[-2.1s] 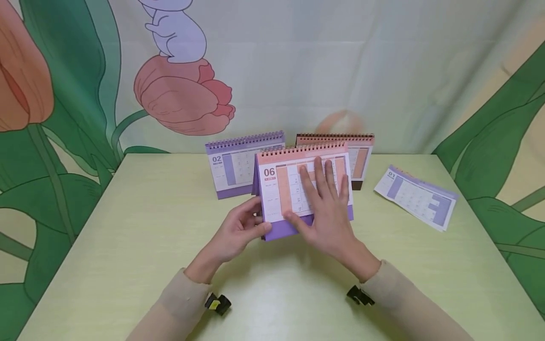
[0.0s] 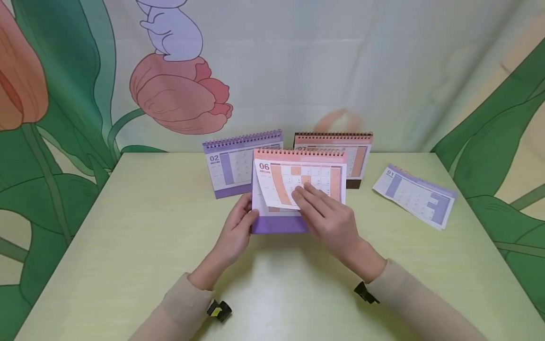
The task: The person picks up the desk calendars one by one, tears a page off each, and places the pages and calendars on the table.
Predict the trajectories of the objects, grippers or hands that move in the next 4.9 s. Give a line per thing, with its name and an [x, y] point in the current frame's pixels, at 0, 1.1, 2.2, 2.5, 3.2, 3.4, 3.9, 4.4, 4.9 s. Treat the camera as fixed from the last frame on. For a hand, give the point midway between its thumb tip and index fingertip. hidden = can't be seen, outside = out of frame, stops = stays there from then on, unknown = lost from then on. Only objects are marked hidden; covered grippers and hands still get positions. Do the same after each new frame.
right hand: [288, 196] [296, 189] [300, 194] [303, 195] [306, 192] [307, 192] [310, 193] stops

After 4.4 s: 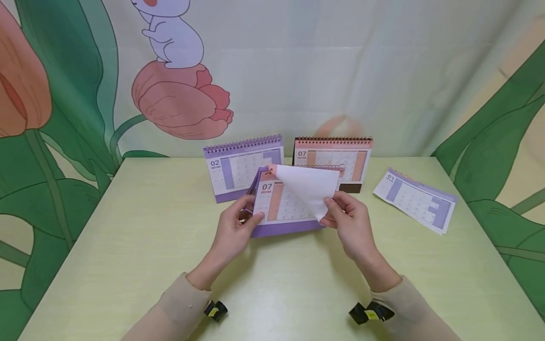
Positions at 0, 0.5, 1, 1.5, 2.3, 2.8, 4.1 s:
pink desk calendar with purple base: [295, 201] [295, 202] [294, 204] [297, 206] [294, 201] [294, 202] [284, 204]
right hand: [312, 196] [311, 198] [310, 197] [312, 198] [298, 201] [303, 200] [320, 183]

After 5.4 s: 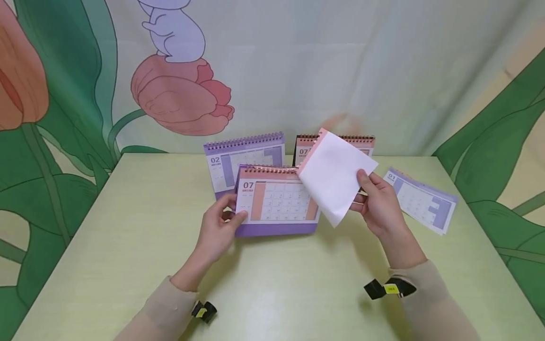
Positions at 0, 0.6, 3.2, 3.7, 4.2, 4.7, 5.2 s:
pink desk calendar with purple base: [278, 201] [264, 200] [168, 190] [144, 188] [150, 186] [153, 178] [159, 178]
pink June calendar page: [335, 174] [362, 167] [448, 159] [435, 163] [439, 180] [431, 196] [424, 199]
left hand: [243, 203] [230, 203] [146, 203] [127, 205] [133, 201] [138, 194] [144, 192]
right hand: [340, 171] [368, 162] [436, 163] [419, 166] [402, 169] [390, 185] [381, 191]

